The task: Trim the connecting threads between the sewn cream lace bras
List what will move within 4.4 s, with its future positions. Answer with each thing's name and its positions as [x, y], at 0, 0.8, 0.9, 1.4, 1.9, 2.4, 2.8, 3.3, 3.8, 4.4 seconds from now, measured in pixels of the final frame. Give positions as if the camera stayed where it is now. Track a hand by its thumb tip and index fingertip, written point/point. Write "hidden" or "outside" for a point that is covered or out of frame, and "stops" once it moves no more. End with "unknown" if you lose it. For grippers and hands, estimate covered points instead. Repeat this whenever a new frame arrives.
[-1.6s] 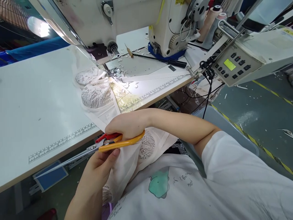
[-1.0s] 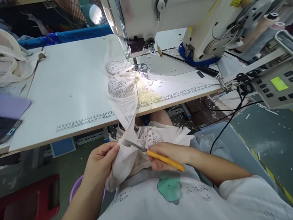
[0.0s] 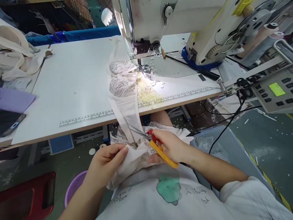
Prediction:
scissors with orange and red handles: [151, 141] [187, 127] [182, 123] [155, 145] [168, 153] [175, 131] [174, 133] [168, 144] [168, 143] [179, 141]
cream lace bra: [133, 160] [144, 153] [144, 153] [139, 160] [132, 160] [157, 157] [153, 159] [147, 158] stops
left hand: [128, 150]/[131, 152] [127, 147]/[128, 149] [131, 148]/[132, 151] [123, 154]/[127, 156] [122, 142]/[121, 135] [154, 138]/[154, 121] [159, 138]/[158, 149] [151, 135]/[145, 146] [151, 135]/[139, 142] [145, 132]/[142, 143]
right hand: [145, 161]/[153, 146] [179, 129]/[181, 126] [176, 129]/[178, 124] [158, 151]/[155, 146] [165, 158]/[168, 154] [159, 141]/[167, 135] [156, 140]/[164, 132] [171, 164]/[171, 150] [167, 162]/[174, 148] [167, 159]/[175, 150]

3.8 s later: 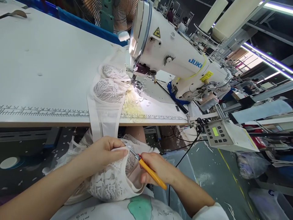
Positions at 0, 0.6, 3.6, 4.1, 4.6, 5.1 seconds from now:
scissors with orange and red handles: [143, 163] [154, 162] hidden outside [110, 148] [102, 146]
cream lace bra: [109, 87] [109, 87] hidden [79, 164] [79, 189] [105, 177]

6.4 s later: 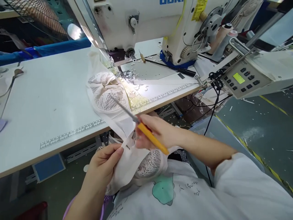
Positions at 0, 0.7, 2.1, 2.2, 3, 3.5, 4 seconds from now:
scissors with orange and red handles: [140, 125] [145, 155] [184, 125] [186, 124] [174, 132] [152, 154] [161, 156]
cream lace bra: [135, 164] [130, 168] [138, 161] [138, 162] [148, 162] [125, 173] [122, 177]
left hand: [124, 148]/[125, 148] [127, 150]/[127, 154] [123, 160]/[126, 157] [124, 161]/[127, 157] [134, 164]/[141, 167] [105, 170]/[115, 163] [105, 158]/[104, 146]
right hand: [134, 150]/[143, 136] [146, 174]/[156, 161] [173, 131]/[177, 129] [174, 131]/[178, 129] [165, 139]/[162, 132] [157, 157]/[151, 156] [153, 166]/[159, 157]

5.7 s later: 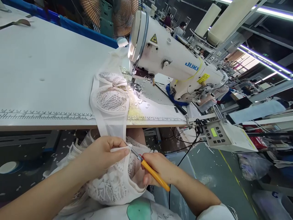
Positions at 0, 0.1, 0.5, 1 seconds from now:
scissors with orange and red handles: [145, 163] [144, 163] [145, 163] [162, 161]
right hand: [140, 184]/[148, 169] [138, 185]/[148, 169] [135, 179]/[148, 171] [143, 177]/[149, 167]

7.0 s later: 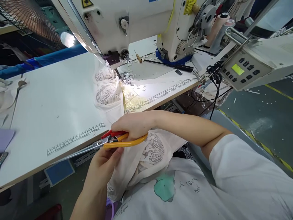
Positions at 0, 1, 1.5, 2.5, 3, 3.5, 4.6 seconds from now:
scissors with orange and red handles: [105, 142] [134, 154] [139, 139] [174, 123] [143, 151] [148, 150] [158, 132]
cream lace bra: [135, 159] [117, 172] [123, 166] [137, 160] [131, 172] [123, 173] [135, 172]
left hand: [123, 146]/[123, 143] [109, 151]/[111, 160] [111, 153]/[113, 155] [121, 161]/[124, 159] [127, 164]/[131, 163] [91, 169]/[93, 162] [140, 139]/[145, 137]
right hand: [124, 142]/[124, 136] [131, 177]/[147, 161] [133, 160]/[145, 145] [167, 127]/[167, 123] [150, 153]/[143, 151] [154, 155]/[153, 151] [141, 142]/[147, 135]

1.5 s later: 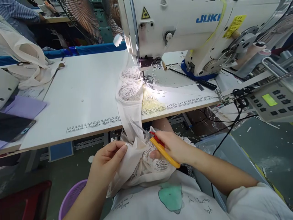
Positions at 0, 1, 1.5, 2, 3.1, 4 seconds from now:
scissors with orange and red handles: [154, 141] [193, 134] [156, 153] [161, 154] [182, 139] [175, 134]
cream lace bra: [135, 162] [149, 160] [142, 170] [136, 168] [149, 171] [152, 164]
left hand: [128, 147]/[127, 149] [134, 156]/[136, 156] [141, 161]/[143, 161] [110, 155]/[110, 150] [161, 141]/[163, 140] [159, 138]/[162, 143]
right hand: [146, 159]/[158, 148] [184, 137]/[186, 133] [162, 157]/[157, 154] [166, 160]/[167, 156] [161, 144]/[169, 139] [160, 138]/[166, 135]

